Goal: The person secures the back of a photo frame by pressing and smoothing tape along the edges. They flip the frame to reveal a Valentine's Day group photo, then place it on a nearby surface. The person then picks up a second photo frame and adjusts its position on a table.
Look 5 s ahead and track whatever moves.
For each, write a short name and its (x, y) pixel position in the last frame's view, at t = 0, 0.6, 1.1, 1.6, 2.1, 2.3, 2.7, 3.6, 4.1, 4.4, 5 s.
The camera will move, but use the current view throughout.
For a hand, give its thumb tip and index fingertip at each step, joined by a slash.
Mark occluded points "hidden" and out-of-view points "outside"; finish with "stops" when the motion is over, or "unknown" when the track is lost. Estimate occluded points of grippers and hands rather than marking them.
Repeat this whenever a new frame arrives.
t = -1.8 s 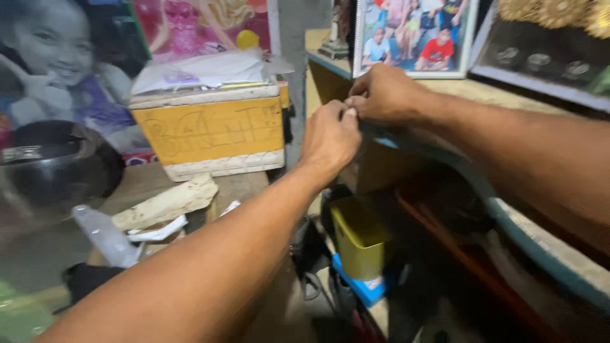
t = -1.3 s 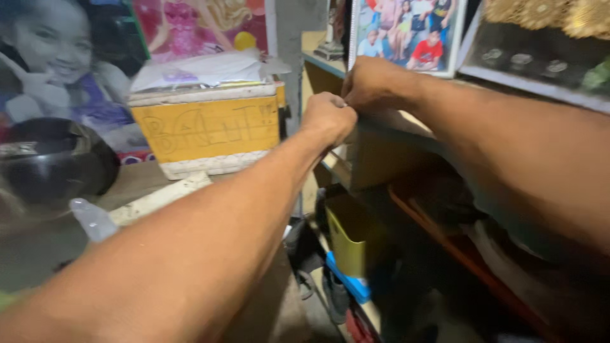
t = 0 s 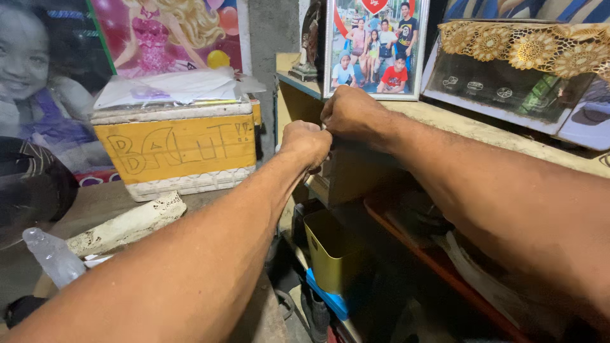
left hand: (321, 142)/(322, 146) (235, 197)/(234, 204) outside outside outside outside outside outside outside outside outside
right hand: (331, 130)/(329, 124) (241, 196)/(247, 175) outside/(108, 320) outside outside outside outside outside (80, 308)/outside (153, 278)/(164, 317) (188, 257)/(182, 292)

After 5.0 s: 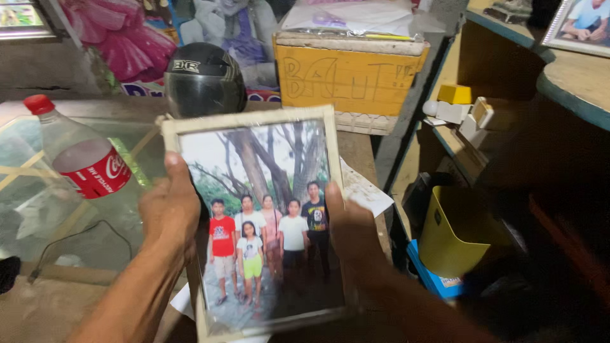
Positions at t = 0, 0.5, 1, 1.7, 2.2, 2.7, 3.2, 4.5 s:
taped photo frame with group photo: (262, 224) (271, 205) (279, 229) (288, 229) (294, 246) (289, 239) (287, 230) (288, 221)
left hand: (173, 156)/(200, 188) (182, 150)/(205, 187) (169, 137)/(185, 160) (184, 123)/(167, 122) (313, 133)/(282, 138) (269, 124)/(254, 119) (227, 129)/(185, 104) (214, 125)/(146, 146)
right hand: (332, 187)/(317, 216) (352, 156)/(322, 164) (359, 133)/(331, 147) (342, 120)/(336, 124) (337, 120)/(333, 126) (329, 115)/(333, 128) (338, 121)/(330, 127) (359, 111)/(337, 132)

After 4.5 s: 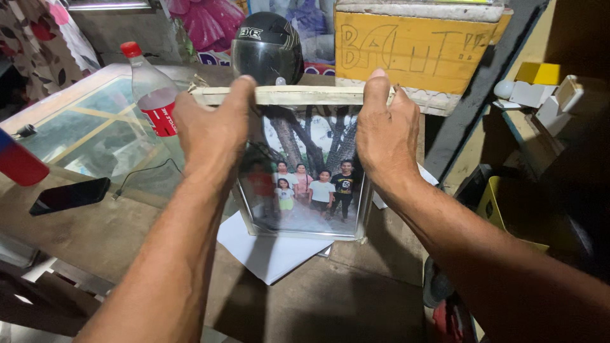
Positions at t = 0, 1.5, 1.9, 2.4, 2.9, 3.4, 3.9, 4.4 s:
taped photo frame with group photo: (300, 171) (297, 170) (300, 169) (298, 169) (292, 167) (286, 170) stops
left hand: (248, 81)/(196, 97) (206, 82)/(207, 91) (223, 82)/(217, 95) (208, 83)/(215, 104) (214, 84)/(213, 92) (211, 81)/(207, 88) (212, 80)/(201, 79) (292, 78)/(278, 89)
right hand: (381, 73)/(362, 96) (382, 78)/(359, 103) (381, 76)/(360, 95) (381, 75)/(362, 93) (371, 73)/(356, 86) (369, 74)/(353, 91) (368, 75)/(353, 94) (371, 76)/(349, 90)

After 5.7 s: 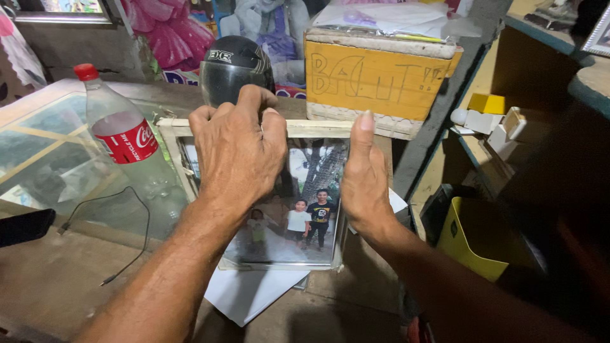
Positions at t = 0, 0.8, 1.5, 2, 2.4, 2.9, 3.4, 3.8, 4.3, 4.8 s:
taped photo frame with group photo: (272, 202) (271, 201) (269, 203) (269, 203) (270, 201) (283, 185) (289, 206) stops
left hand: (274, 110)/(272, 106) (312, 119)/(277, 122) (311, 119)/(276, 119) (313, 120)/(275, 119) (317, 125)/(277, 119) (320, 97)/(283, 99) (344, 141)/(312, 129) (342, 142)/(307, 127) stops
right hand: (370, 120)/(330, 126) (341, 134)/(337, 117) (335, 130)/(332, 118) (339, 133)/(340, 125) (336, 146)/(331, 143) (351, 197)/(339, 206) (361, 206)/(358, 202) (362, 222)/(355, 223) (374, 180)/(369, 172) (368, 179)/(362, 176)

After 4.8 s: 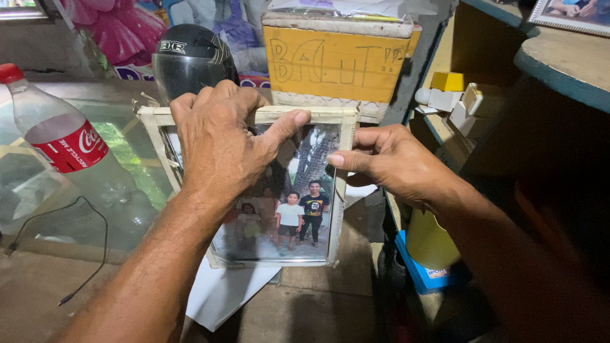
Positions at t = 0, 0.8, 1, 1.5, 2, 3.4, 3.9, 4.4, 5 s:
left hand: (307, 123)/(263, 112) (303, 119)/(264, 105) (303, 117)/(264, 105) (304, 114)/(265, 102) (305, 114)/(268, 102) (306, 115)/(265, 106) (308, 114)/(269, 102) (308, 116)/(270, 102) (282, 99)/(269, 104)
right hand: (333, 162)/(328, 160) (328, 168)/(325, 159) (326, 161)/(329, 164) (323, 163)/(320, 159) (322, 160)/(330, 168) (312, 143)/(317, 138) (302, 147)/(333, 111) (342, 93)/(329, 113) (361, 125)/(350, 166)

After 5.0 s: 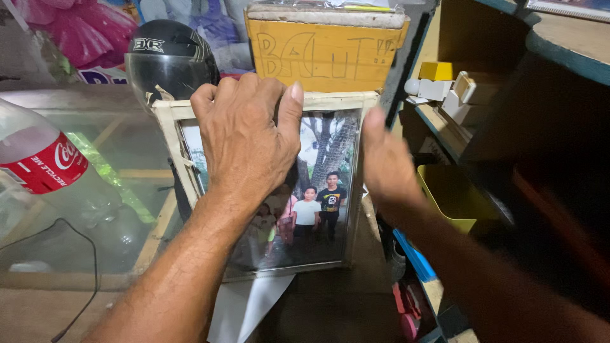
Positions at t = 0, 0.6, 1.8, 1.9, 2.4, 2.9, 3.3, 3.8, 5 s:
left hand: (299, 91)/(282, 97) (297, 90)/(279, 95) (292, 88)/(274, 92) (292, 88)/(275, 91) (294, 89)/(276, 93) (296, 95)/(281, 95) (237, 118)/(183, 76) (248, 144)/(171, 124) (247, 185)/(203, 182)
right hand: (371, 117)/(358, 160) (351, 176)/(344, 196) (338, 175)/(347, 190) (337, 172)/(342, 186) (318, 155)/(332, 160) (303, 133)/(355, 45) (296, 123)/(331, 82) (299, 167)/(361, 106) (319, 168)/(349, 160)

